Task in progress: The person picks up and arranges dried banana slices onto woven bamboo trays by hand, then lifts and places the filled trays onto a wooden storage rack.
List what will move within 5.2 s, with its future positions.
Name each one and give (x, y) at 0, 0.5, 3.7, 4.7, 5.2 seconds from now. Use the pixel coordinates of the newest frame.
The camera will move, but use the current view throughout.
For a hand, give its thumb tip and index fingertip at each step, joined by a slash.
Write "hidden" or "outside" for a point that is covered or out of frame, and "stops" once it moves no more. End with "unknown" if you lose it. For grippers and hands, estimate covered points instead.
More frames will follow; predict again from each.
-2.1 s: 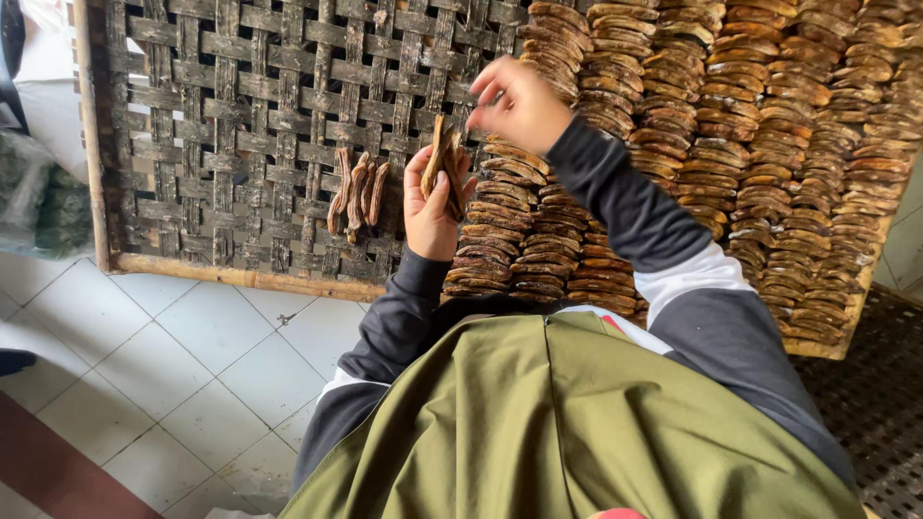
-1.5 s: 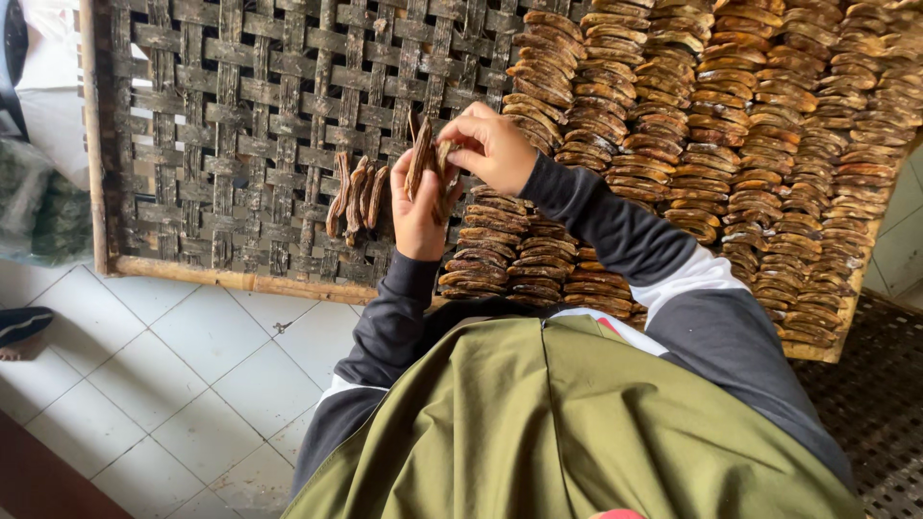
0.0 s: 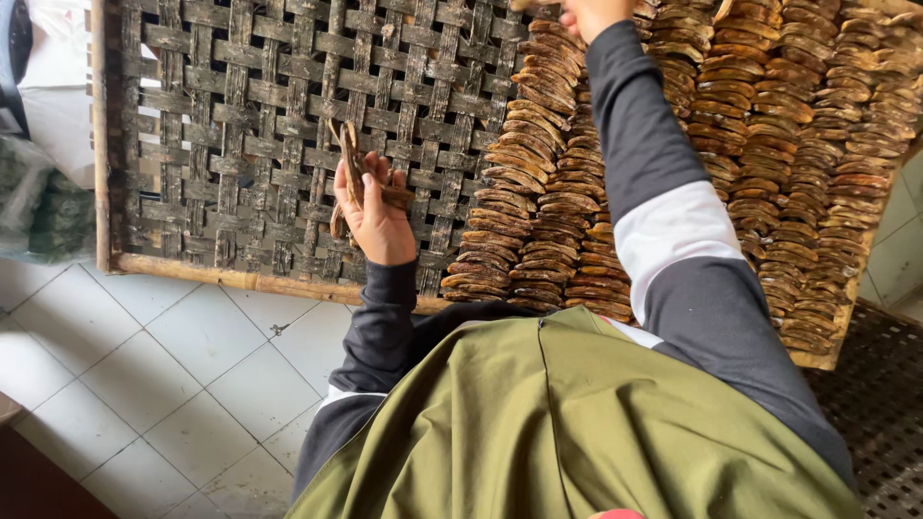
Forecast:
bunch of dried banana slices: (363, 167) (378, 162) (446, 166) (374, 170) (400, 168)
left hand: (364, 178)/(343, 159) (383, 178)/(361, 155) (455, 189)/(434, 155) (388, 181)/(377, 168) (410, 184)/(398, 164)
right hand: outside (581, 11)/(580, 5) (516, 37)/(517, 31) unknown

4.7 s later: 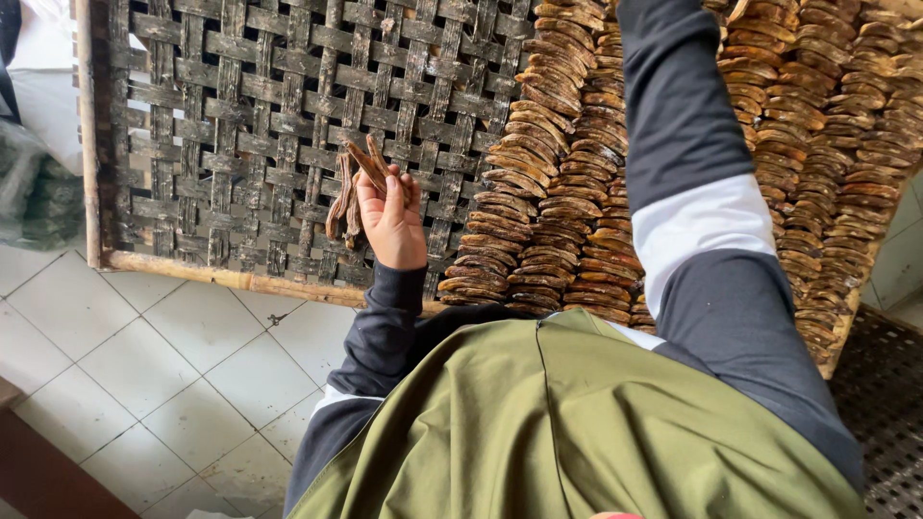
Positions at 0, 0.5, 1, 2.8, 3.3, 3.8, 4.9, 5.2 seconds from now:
bunch of dried banana slices: (375, 167) (401, 167) (428, 159) (409, 153) (432, 143) hidden hidden hidden
bunch of dried banana slices: (345, 205) (345, 205) (345, 205) (345, 205) (345, 205) (347, 202) (399, 230) (447, 260)
left hand: (389, 180)/(378, 166) (411, 183)/(399, 163) (439, 182)/(426, 160) (409, 183)/(405, 169) (428, 180)/(421, 157) (359, 209)/(318, 186) (395, 230)/(406, 201) (474, 265)/(459, 234)

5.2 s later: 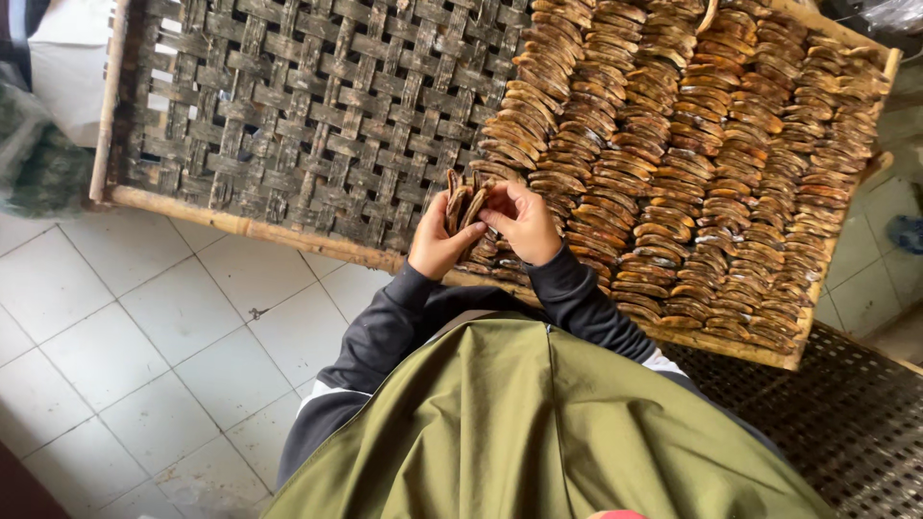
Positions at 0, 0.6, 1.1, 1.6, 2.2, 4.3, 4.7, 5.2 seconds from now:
bunch of dried banana slices: (463, 203) (372, 204) (339, 139) (343, 92) (443, 5) (462, 3) (453, 3) outside
dried banana slice: hidden (467, 176) (573, 28) outside outside hidden hidden hidden
left hand: (485, 224)/(473, 191) (391, 210)/(375, 188) (363, 152)/(348, 139) (366, 107)/(348, 97) (445, 37)/(432, 1) (481, 29)/(469, 0) (476, 21)/outside (426, 11)/outside
right hand: (479, 211)/(481, 196) (488, 187)/(484, 183) (583, 48)/(589, 34) outside outside outside outside outside

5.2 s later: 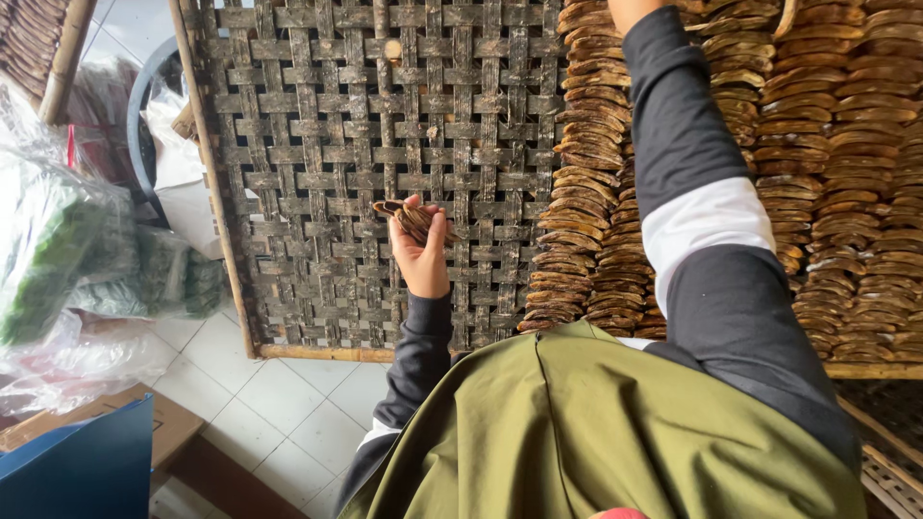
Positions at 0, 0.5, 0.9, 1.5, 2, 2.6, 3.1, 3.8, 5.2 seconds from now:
bunch of dried banana slices: (414, 222) (428, 243) (485, 297) (464, 318) (495, 331) (494, 353) (440, 326) (469, 326) (472, 317)
dried banana slice: hidden hidden hidden (521, 426) (518, 426) (511, 438) (503, 449) stops
left hand: (435, 217)/(415, 200) (434, 253)/(419, 225) (501, 313)/(493, 283) (483, 336)/(474, 311) (495, 349)/(485, 322) (508, 369)/(502, 346) (461, 335)/(456, 316) (475, 321)/(479, 315) (486, 339)/(464, 317)
right hand: (576, 4)/outside (571, 52)/(581, 37) (508, 290)/(505, 276) (535, 377)/(540, 370) (543, 367)/(533, 367) (514, 371)/(524, 357) (540, 352)/(541, 351) (518, 375)/(513, 373) (529, 343)/(522, 342)

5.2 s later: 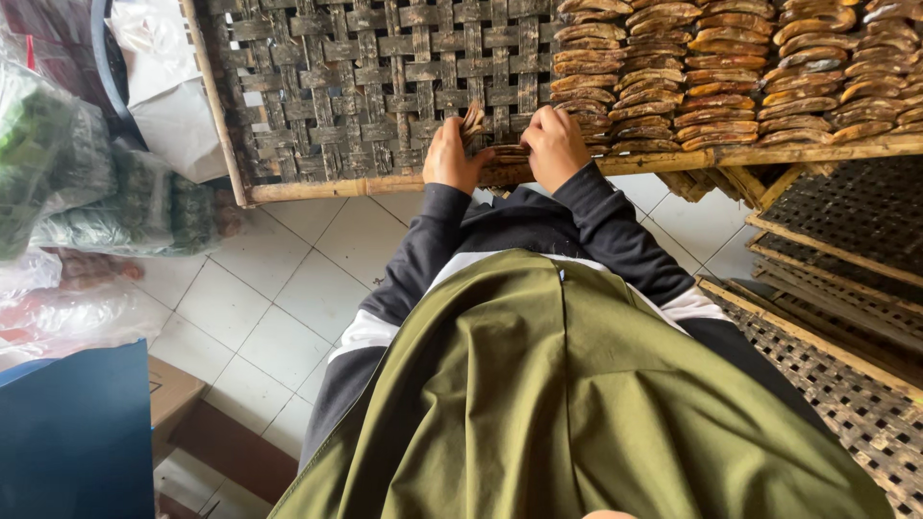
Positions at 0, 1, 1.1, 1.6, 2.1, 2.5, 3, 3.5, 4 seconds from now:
bunch of dried banana slices: (470, 125) (442, 114) (441, 111) (474, 116) (475, 117) (478, 118) (458, 97) (475, 92) (514, 103)
dried banana slice: hidden (499, 119) (496, 122) (506, 134) stops
left hand: (488, 151)/(461, 126) (469, 119)/(452, 115) (470, 120)/(449, 112) (487, 130)/(467, 119) (485, 134)/(467, 117) (491, 122)/(485, 110) (463, 110)/(460, 94) (497, 117)/(484, 90) (492, 110)/(499, 89)
right hand: (536, 146)/(528, 145) (513, 132)/(513, 122) (513, 133)/(509, 122) (528, 131)/(516, 125) (524, 132)/(517, 128) (518, 108)/(520, 102) (531, 123)/(519, 125) (524, 109)/(526, 100) (521, 107)/(528, 80)

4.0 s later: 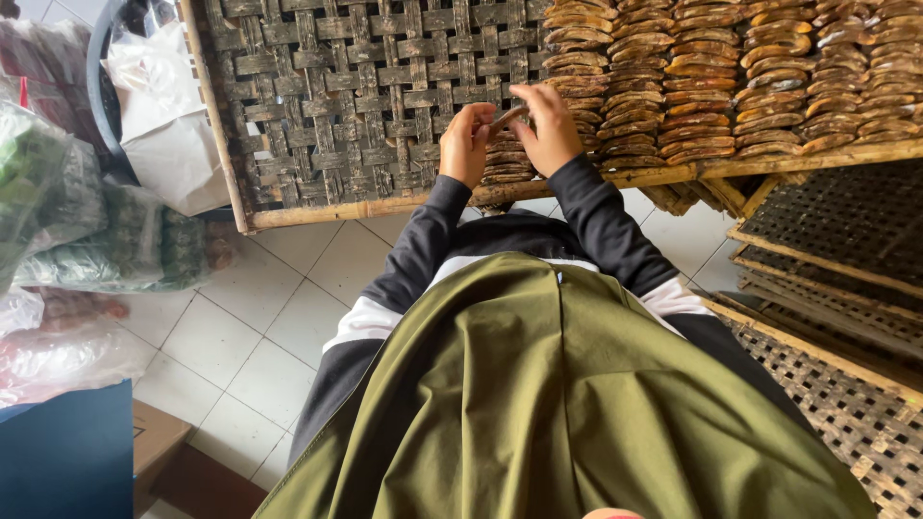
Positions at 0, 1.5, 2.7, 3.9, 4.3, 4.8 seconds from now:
woven bamboo tray of banana slices: (591, 43) outside (613, 26) outside (584, 34) outside
left hand: (484, 127)/(490, 107) (292, 236)/(276, 242) (434, 231)/(402, 207) outside outside outside
right hand: (513, 124)/(518, 98) (731, 170)/(743, 180) (596, 182)/(588, 177) (608, 214)/(609, 224) (569, 280)/(571, 281) (498, 235)/(513, 243)

